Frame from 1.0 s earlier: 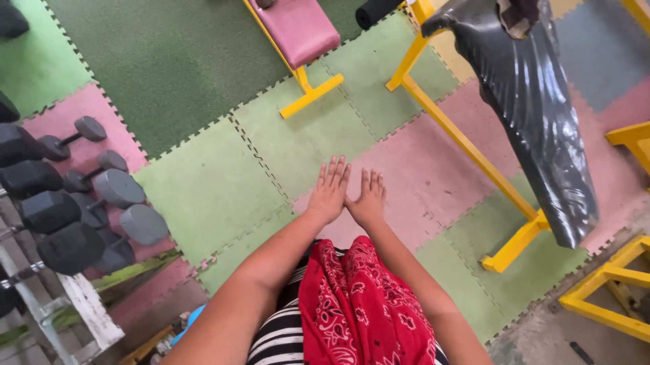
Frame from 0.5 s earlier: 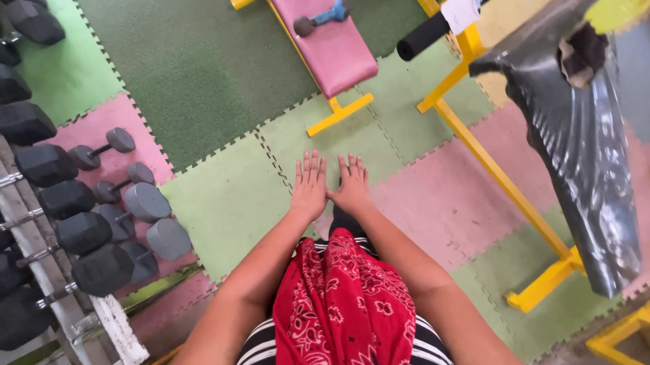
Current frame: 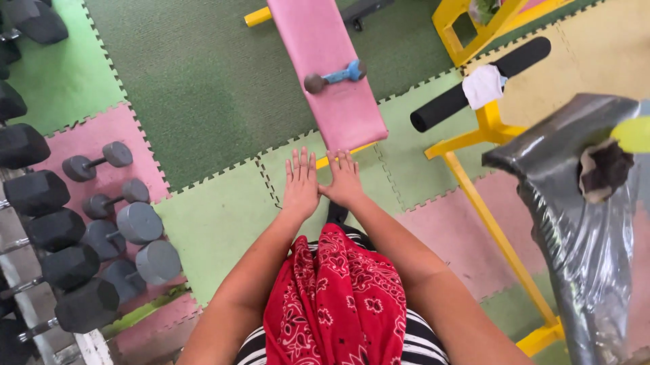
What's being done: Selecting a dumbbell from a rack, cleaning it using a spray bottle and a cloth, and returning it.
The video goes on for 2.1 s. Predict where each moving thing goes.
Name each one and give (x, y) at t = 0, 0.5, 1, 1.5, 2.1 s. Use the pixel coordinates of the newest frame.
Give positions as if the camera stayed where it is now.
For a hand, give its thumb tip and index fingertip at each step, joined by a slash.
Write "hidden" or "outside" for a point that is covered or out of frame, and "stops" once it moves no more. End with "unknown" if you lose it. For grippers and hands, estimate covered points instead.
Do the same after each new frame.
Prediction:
small blue dumbbell with worn dark ends: (335, 77) (335, 77) (335, 77) (339, 78) (332, 101)
left hand: (319, 190)/(310, 153) (340, 151)/(343, 114) (308, 100)/(322, 81) (309, 81)/(322, 74) (314, 105)/(321, 106)
right hand: (315, 187)/(330, 150) (337, 151)/(357, 123) (329, 126)/(347, 121) (329, 64)/(339, 90) (328, 92)/(337, 102)

